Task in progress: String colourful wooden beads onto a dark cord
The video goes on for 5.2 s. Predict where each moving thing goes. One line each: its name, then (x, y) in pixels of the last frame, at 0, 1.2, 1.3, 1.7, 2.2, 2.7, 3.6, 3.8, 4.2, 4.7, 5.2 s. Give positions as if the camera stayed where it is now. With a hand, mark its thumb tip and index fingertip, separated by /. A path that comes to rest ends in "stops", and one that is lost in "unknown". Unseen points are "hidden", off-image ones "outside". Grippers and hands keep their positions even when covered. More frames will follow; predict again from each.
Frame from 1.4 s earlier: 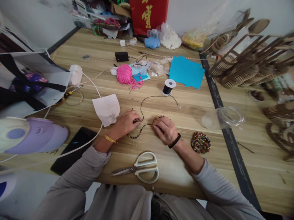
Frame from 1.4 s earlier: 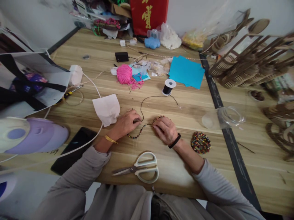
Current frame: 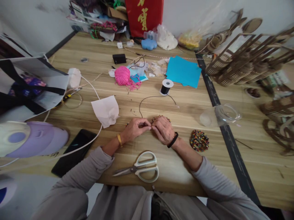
partly beaded cord: (139, 126) (127, 124) (128, 124) (127, 125) (128, 124) (135, 139) stops
right hand: (153, 128)/(152, 130) (168, 127)/(167, 127) (168, 134)/(165, 133) (159, 140)/(156, 140) (164, 125)/(162, 125) (164, 123)/(162, 123) (166, 128)/(165, 129) (164, 129)/(164, 131) (164, 129)/(163, 130) (163, 128)/(163, 130) (157, 129)/(156, 130)

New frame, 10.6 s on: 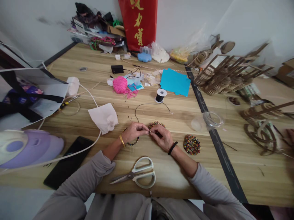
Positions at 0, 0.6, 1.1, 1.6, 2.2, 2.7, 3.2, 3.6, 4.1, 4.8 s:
right hand: (151, 133)/(150, 134) (151, 133)/(150, 134) (151, 133)/(150, 134) (151, 133)/(150, 134) (150, 134)/(149, 134) (149, 136)/(149, 136) (152, 133)/(151, 134) (152, 132)/(150, 133) (160, 127)/(158, 128) (158, 129)/(156, 131)

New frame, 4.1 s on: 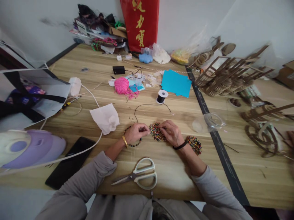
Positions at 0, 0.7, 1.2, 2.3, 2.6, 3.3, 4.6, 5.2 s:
right hand: (161, 128)/(159, 129) (159, 130)/(158, 132) (160, 131)/(159, 133) (160, 135)/(158, 136) (160, 134)/(159, 136) (160, 134)/(159, 136) (158, 135)/(159, 137) (155, 133)/(154, 132)

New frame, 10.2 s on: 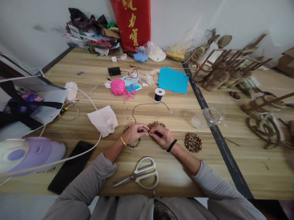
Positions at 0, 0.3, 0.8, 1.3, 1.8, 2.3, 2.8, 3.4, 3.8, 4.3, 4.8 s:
left hand: (149, 135)/(149, 132) (149, 136)/(149, 133) (146, 135)/(147, 135) (146, 129)/(148, 128) (150, 135)/(149, 135) (150, 135)/(148, 135) (149, 135)/(148, 135) (149, 134)/(148, 135) (149, 133)/(147, 133) (149, 134)/(149, 133) (149, 135)/(148, 135)
right hand: (150, 134)/(150, 134) (151, 134)/(150, 135) (153, 132)/(152, 133) (153, 132)/(151, 133) (152, 134)/(150, 135) (157, 133)/(156, 135) (154, 138)/(155, 141) (156, 136)/(156, 138) (154, 135)/(152, 136) (152, 134)/(151, 134) (151, 134)/(150, 134)

